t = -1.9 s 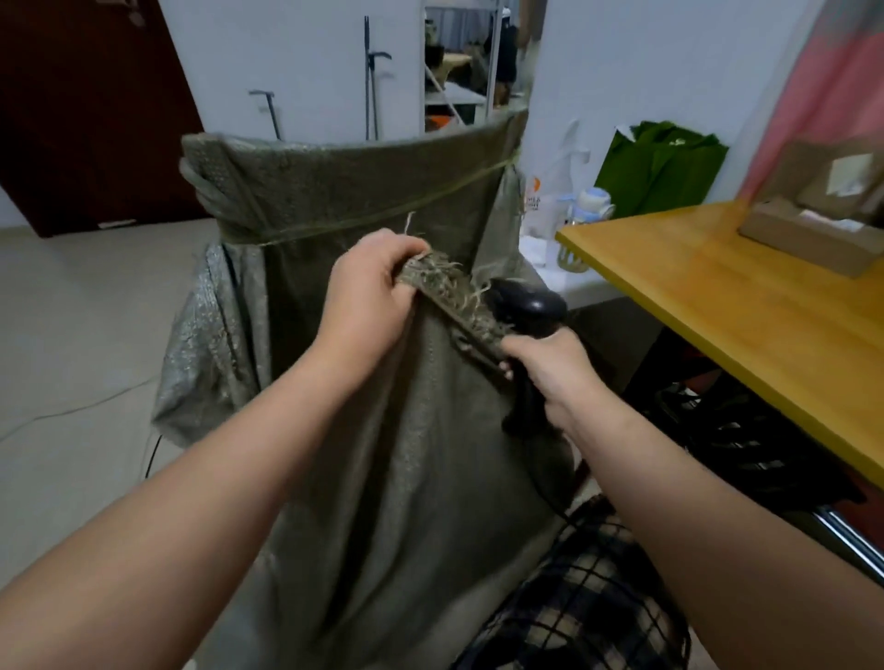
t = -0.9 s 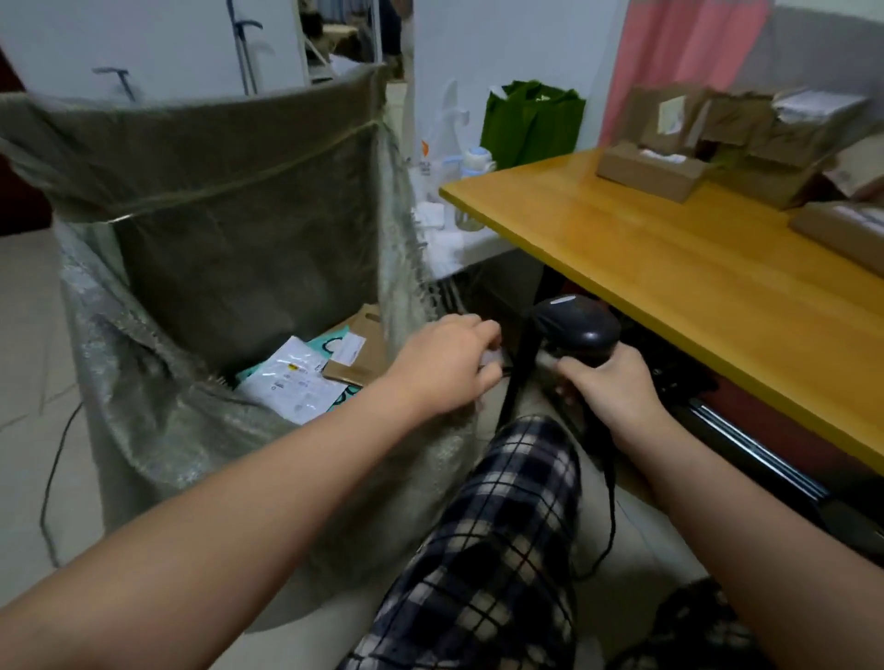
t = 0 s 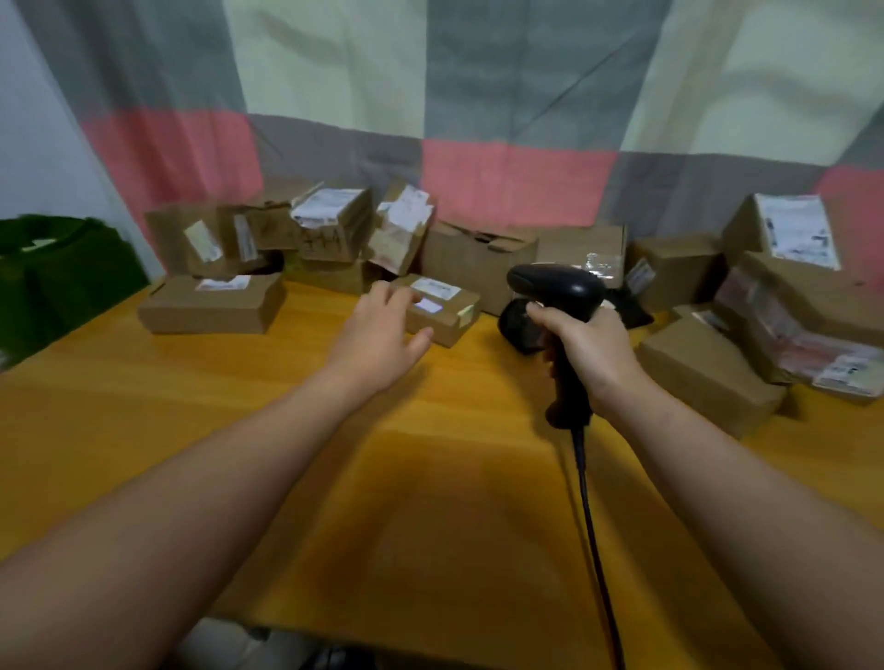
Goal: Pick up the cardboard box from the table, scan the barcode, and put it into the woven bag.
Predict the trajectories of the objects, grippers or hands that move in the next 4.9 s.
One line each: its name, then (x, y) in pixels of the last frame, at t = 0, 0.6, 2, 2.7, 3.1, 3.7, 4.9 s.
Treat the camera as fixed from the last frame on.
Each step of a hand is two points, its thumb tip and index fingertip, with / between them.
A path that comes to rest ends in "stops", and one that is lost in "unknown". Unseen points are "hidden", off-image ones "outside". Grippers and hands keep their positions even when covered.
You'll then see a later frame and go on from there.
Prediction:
black barcode scanner: (561, 311) (494, 236) (393, 513) (349, 550) (402, 593) (361, 616) outside
small cardboard box with white label marked 4-3-2: (401, 228) (416, 217) (248, 474) (291, 501) (256, 507) (238, 522) outside
left hand: (429, 328)/(413, 295) (429, 236)/(412, 204) (207, 531)/(117, 468) (237, 532)/(216, 479) (237, 546)/(203, 479) (232, 542)/(200, 475) outside
right hand: (525, 308)/(531, 314) (468, 242)/(488, 231) (328, 522)/(359, 483) (286, 563)/(296, 536) (349, 598)/(354, 628) (318, 650)/outside outside

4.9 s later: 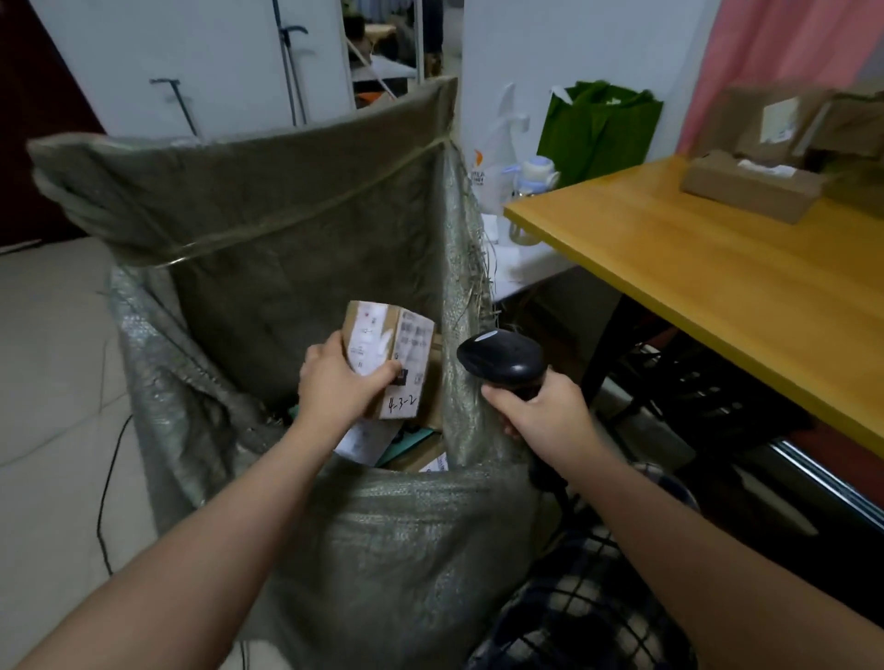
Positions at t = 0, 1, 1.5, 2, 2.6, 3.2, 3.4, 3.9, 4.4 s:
black barcode scanner: (504, 369) outside outside outside outside outside outside outside outside
small cardboard box with white label marked 4-3-2: (388, 359) (408, 387) stops
left hand: (399, 363)/(358, 339) (883, 423)/(866, 381) outside outside outside outside outside outside outside
right hand: (482, 384)/(496, 386) outside outside outside outside outside outside outside outside

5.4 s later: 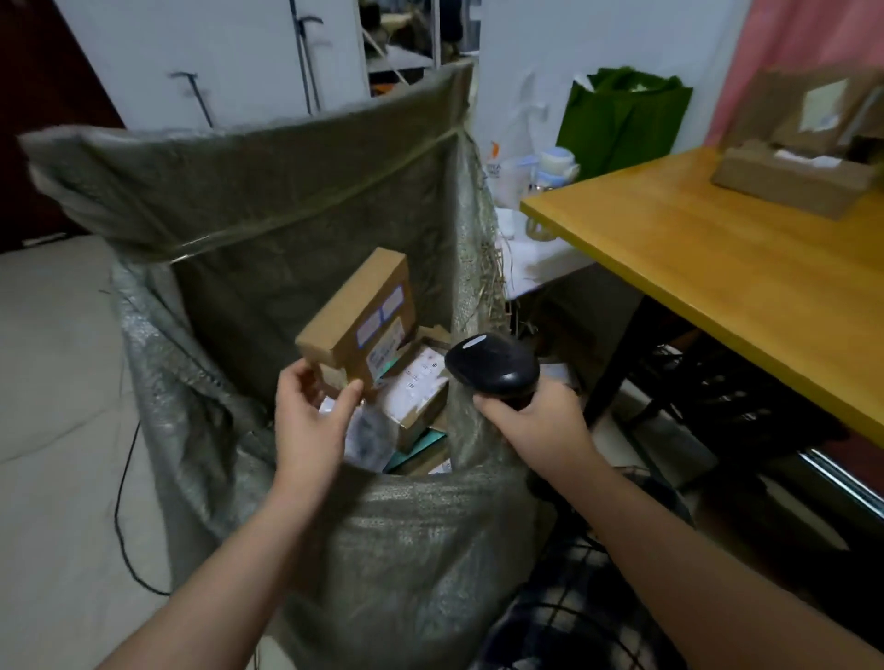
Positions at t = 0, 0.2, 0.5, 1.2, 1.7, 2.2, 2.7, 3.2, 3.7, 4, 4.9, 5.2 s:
black barcode scanner: (495, 373) (475, 356) (502, 356) outside outside outside outside outside outside outside (847, 345) (518, 363)
flat cardboard box with two blue-edged stickers: (359, 322) (399, 314) (366, 364) hidden hidden hidden hidden hidden hidden hidden (372, 365) (372, 365)
worn cardboard box with torn flap: outside outside outside outside outside outside outside outside outside outside (750, 310) (388, 344)
left hand: (360, 383)/(322, 358) (383, 346)/(362, 317) (430, 344)/(413, 316) outside outside outside outside outside outside outside (660, 300)/(600, 222) (393, 333)/(320, 270)
right hand: (474, 396)/(493, 409) (458, 373)/(475, 379) (484, 373)/(497, 381) outside outside outside outside outside outside outside (772, 372)/(783, 392) (494, 393)/(500, 410)

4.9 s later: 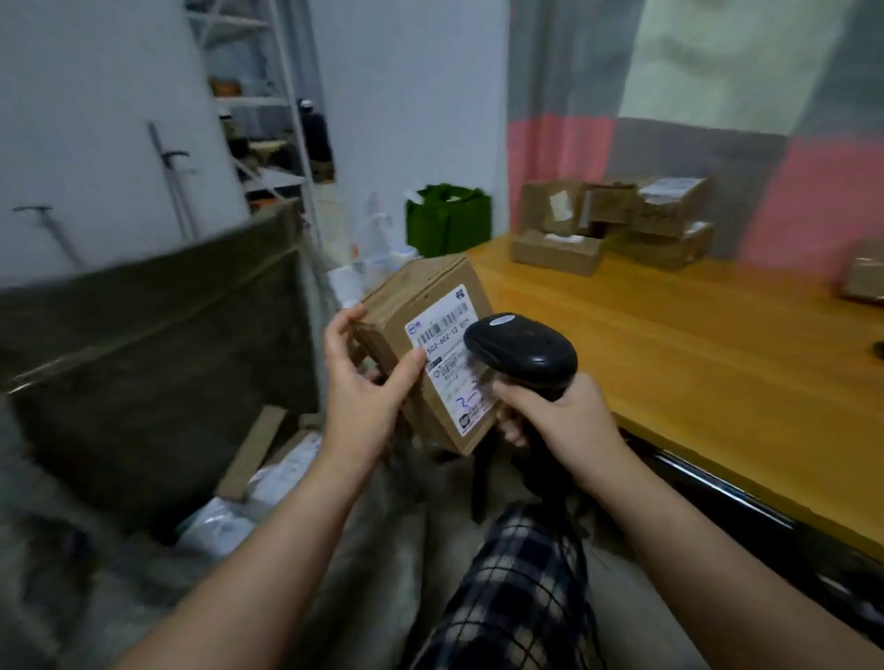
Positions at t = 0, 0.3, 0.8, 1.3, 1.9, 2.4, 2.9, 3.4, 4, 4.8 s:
black barcode scanner: (524, 361) (349, 423) (293, 484) (347, 501) (378, 394) (421, 414) (555, 409) outside outside outside
large gray-green woven bag: (180, 456) (180, 456) (180, 456) (180, 456) (161, 513) (162, 536) (413, 448) stops
worn cardboard box with torn flap: (431, 351) (215, 430) (128, 477) (169, 533) (108, 510) (108, 510) (108, 510) hidden hidden hidden
left hand: (418, 353)/(366, 309) (233, 421)/(155, 380) (163, 523)/(118, 471) (294, 499)/(296, 484) (269, 376)/(261, 385) (369, 426)/(353, 426) (485, 406)/(473, 403) outside outside outside
right hand: (495, 387)/(499, 399) (333, 453)/(340, 466) (285, 517)/(297, 514) (340, 529)/(360, 524) (349, 415)/(357, 394) (397, 417)/(396, 413) (525, 413)/(532, 414) outside outside outside

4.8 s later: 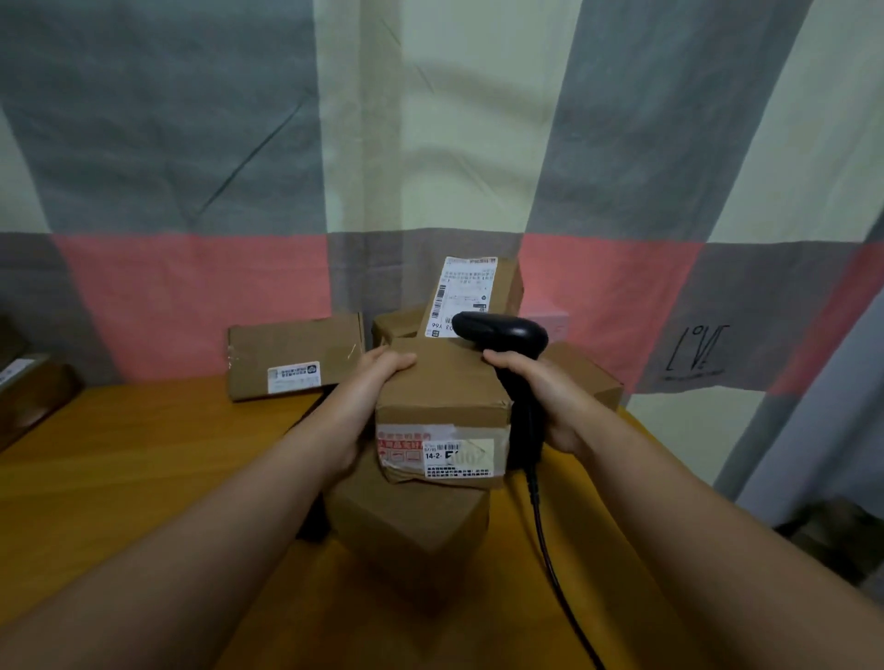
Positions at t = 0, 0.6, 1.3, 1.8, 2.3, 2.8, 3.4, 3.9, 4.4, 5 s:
black barcode scanner: (508, 352) (252, 469) (57, 653) outside outside outside hidden hidden hidden hidden
cardboard box with red-and-white tape: (442, 412) outside hidden hidden hidden hidden hidden hidden hidden hidden
squarish taped cardboard box: (407, 522) outside outside stops
left hand: (418, 356)/(406, 358) (67, 457)/(61, 502) outside unknown
right hand: (482, 359)/(476, 369) (193, 466)/(220, 456) outside/(21, 560) outside unknown

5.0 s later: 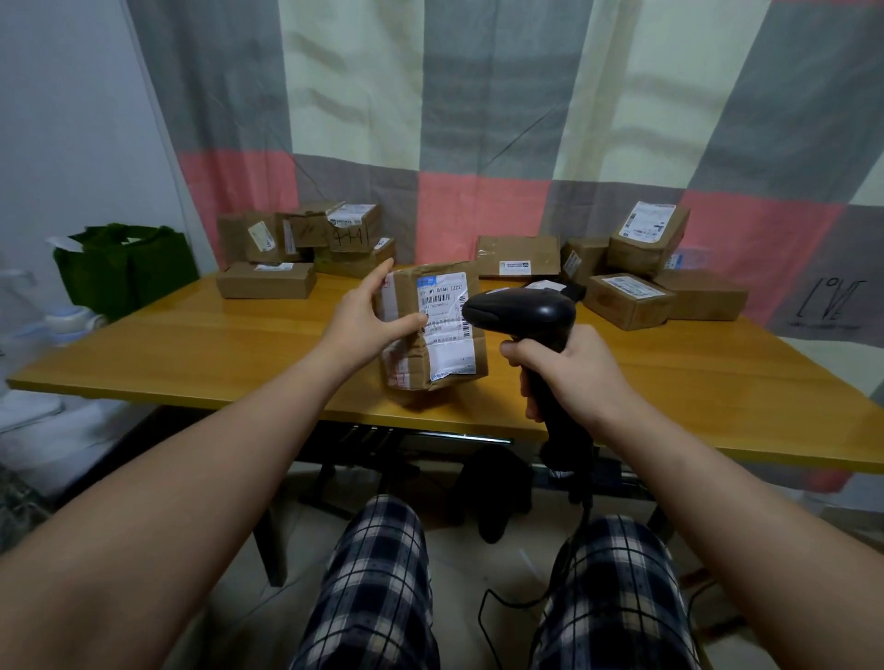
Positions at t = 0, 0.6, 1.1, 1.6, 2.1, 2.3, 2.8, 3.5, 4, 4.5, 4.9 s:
black barcode scanner: (529, 329) (166, 430) (74, 604) (180, 488) (209, 472) (225, 481) (447, 363) (513, 325) (491, 339) (487, 365) (494, 349)
large gray-green woven bag: (105, 542) (105, 542) (105, 542) outside outside outside (106, 498) stops
cardboard box with red-and-white tape: (431, 326) outside outside outside (79, 585) (94, 621) hidden hidden hidden hidden hidden
squarish taped cardboard box: (405, 326) (405, 326) (405, 326) (405, 326) (405, 326) (405, 326) (405, 326) (429, 321) (416, 350) (408, 374) (415, 360)
left hand: (426, 316)/(390, 254) (4, 491)/outside outside outside (78, 565)/outside (61, 549)/(33, 531) (348, 374)/(336, 348) (422, 313)/(388, 297) (388, 328)/(374, 320) (388, 347)/(369, 338) (417, 374)/(365, 305)
right hand: (502, 345)/(508, 359) (143, 460)/(176, 485) (35, 650)/(55, 648) (160, 541)/(156, 515) (194, 516)/(201, 480) (216, 512)/(224, 497) (420, 392)/(426, 381) (491, 313)/(492, 321) (457, 330)/(461, 328) (457, 361)/(457, 350) (468, 340)/(459, 332)

